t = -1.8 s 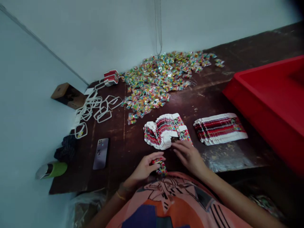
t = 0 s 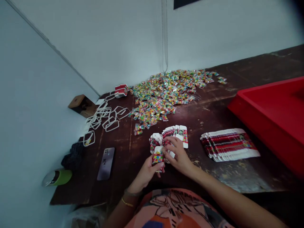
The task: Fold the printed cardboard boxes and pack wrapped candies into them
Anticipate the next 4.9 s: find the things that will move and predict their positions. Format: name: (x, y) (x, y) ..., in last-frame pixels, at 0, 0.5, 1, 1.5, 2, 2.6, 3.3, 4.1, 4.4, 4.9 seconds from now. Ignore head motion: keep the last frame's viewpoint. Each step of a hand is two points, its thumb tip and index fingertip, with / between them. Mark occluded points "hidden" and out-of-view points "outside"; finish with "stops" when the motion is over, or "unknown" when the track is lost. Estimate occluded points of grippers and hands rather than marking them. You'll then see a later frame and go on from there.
colorful printed candy box: (158, 158) (160, 163) (165, 162) (163, 167) hidden hidden hidden hidden hidden hidden
colorful printed candy box: (175, 144) (175, 144) (175, 144) (175, 144) (175, 144) (169, 152) (177, 173) (175, 186) (172, 186) (161, 179)
left hand: (165, 163)/(164, 159) (156, 155)/(165, 157) (163, 160)/(165, 158) (164, 161)/(168, 157) (168, 154)/(171, 151) (174, 162)/(172, 150) (187, 182)/(182, 175) (172, 178)/(172, 172) (169, 181)/(173, 166) (160, 183)/(164, 170)
right hand: (166, 149)/(164, 150) (167, 155)/(167, 154) (164, 163)/(162, 160) (165, 159)/(160, 156) (192, 165)/(185, 158) (175, 154)/(170, 153) (178, 166)/(182, 171) (175, 183)/(173, 179) (171, 176)/(167, 178) (174, 134)/(171, 132)

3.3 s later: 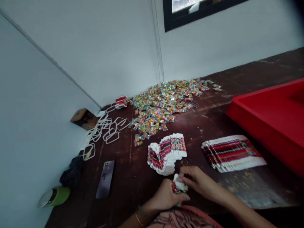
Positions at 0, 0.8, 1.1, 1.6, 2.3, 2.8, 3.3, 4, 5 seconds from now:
colorful printed candy box: (179, 187) (178, 203) (174, 203) (163, 195) (162, 171) (167, 170) (166, 177) hidden hidden
colorful printed candy box: (178, 144) (178, 144) (178, 144) (178, 144) (178, 144) (178, 144) (178, 144) (178, 144) (174, 192)
left hand: (190, 198)/(185, 190) (175, 194)/(175, 186) (171, 197)/(175, 179) (162, 199)/(166, 184) (164, 170)/(166, 165) (170, 169)/(171, 167) (167, 169)/(173, 165) (176, 178)/(181, 172) (177, 198)/(178, 189)
right hand: (180, 179)/(184, 185) (178, 199)/(176, 195) (172, 191)/(169, 193) (174, 144)/(171, 142) (179, 126)/(178, 127) (168, 160)/(169, 162) (169, 170)/(165, 170) (221, 196)/(214, 193) (174, 184)/(172, 183)

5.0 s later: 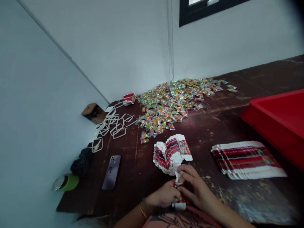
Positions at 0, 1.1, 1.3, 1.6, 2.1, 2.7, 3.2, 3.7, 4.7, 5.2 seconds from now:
colorful printed candy box: (180, 193) (187, 204) (185, 203) (182, 202) (180, 199) (171, 197) (153, 176) (174, 167) (177, 171) hidden
left hand: (183, 199)/(184, 190) (185, 195)/(186, 192) (183, 192)/(185, 193) (187, 203)/(181, 183) (185, 203)/(179, 177) (174, 193)/(175, 182) (157, 181)/(160, 175) (177, 173)/(177, 163) (177, 173)/(180, 167) (184, 173)/(188, 169)
right hand: (180, 185)/(179, 184) (189, 193)/(185, 189) (184, 189)/(183, 190) (182, 189)/(179, 191) (179, 182)/(180, 188) (179, 157)/(174, 157) (180, 122)/(178, 122) (177, 160)/(176, 162) (179, 168)/(174, 166) (227, 203)/(220, 199)

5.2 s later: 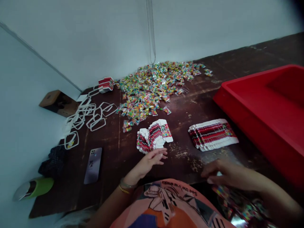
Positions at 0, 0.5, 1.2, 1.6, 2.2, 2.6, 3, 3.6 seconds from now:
colorful printed candy box: (165, 130) (159, 152) (166, 167) (170, 177) (165, 178) (156, 179) (155, 153) (160, 159)
wrapped candy packet: (167, 110) (167, 110) (167, 110) (167, 110) (167, 110) (163, 106) (158, 141) hidden
left hand: (164, 154)/(168, 150) (158, 151)/(164, 148) (171, 166)/(167, 162) (167, 173)/(168, 170) (166, 179)/(168, 160) (155, 181)/(158, 172) (157, 156)/(157, 149) (165, 159)/(164, 151)
right hand: (198, 171)/(193, 168) (170, 155)/(163, 153) (169, 162)/(168, 162) (172, 168)/(170, 166) (169, 177)/(161, 177) (167, 114)/(162, 112) (163, 140)/(160, 140) (160, 152)/(161, 155)

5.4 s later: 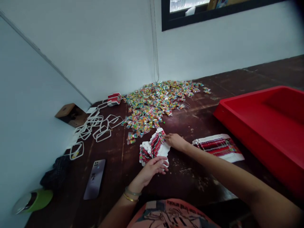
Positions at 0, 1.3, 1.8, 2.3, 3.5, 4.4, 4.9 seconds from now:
colorful printed candy box: (164, 140) (187, 184) (184, 197) (176, 197) hidden (164, 169) (160, 169)
right hand: (168, 143)/(165, 142) (183, 175)/(186, 176) (189, 184)/(183, 188) (177, 193)/(173, 190) (167, 121)/(167, 120) (166, 159)/(166, 160) (164, 167)/(159, 168)

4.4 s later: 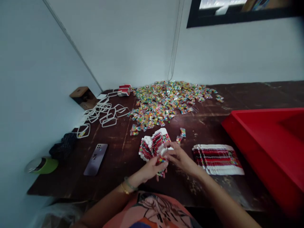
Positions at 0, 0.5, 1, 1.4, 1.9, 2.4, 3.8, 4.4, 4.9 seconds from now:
colorful printed candy box: (162, 163) (159, 162) (182, 186) hidden hidden hidden hidden hidden hidden
colorful printed candy box: (166, 139) (166, 139) (166, 139) (166, 139) (162, 170) (162, 171) (162, 176) (165, 190) (157, 189)
left hand: (166, 162)/(167, 160) (160, 159)/(167, 159) (171, 172)/(177, 172) (168, 164)/(171, 163) (166, 169)/(168, 168) (167, 172)/(172, 163) (170, 182)/(168, 177) (165, 184)/(165, 184) (156, 182)/(163, 175)
right hand: (166, 154)/(165, 155) (163, 161)/(157, 161) (187, 183)/(180, 178) (175, 151)/(170, 145) (166, 164)/(163, 160) (167, 163)/(164, 160) (166, 175)/(166, 179) (169, 184)/(167, 181) (157, 179)/(157, 186)

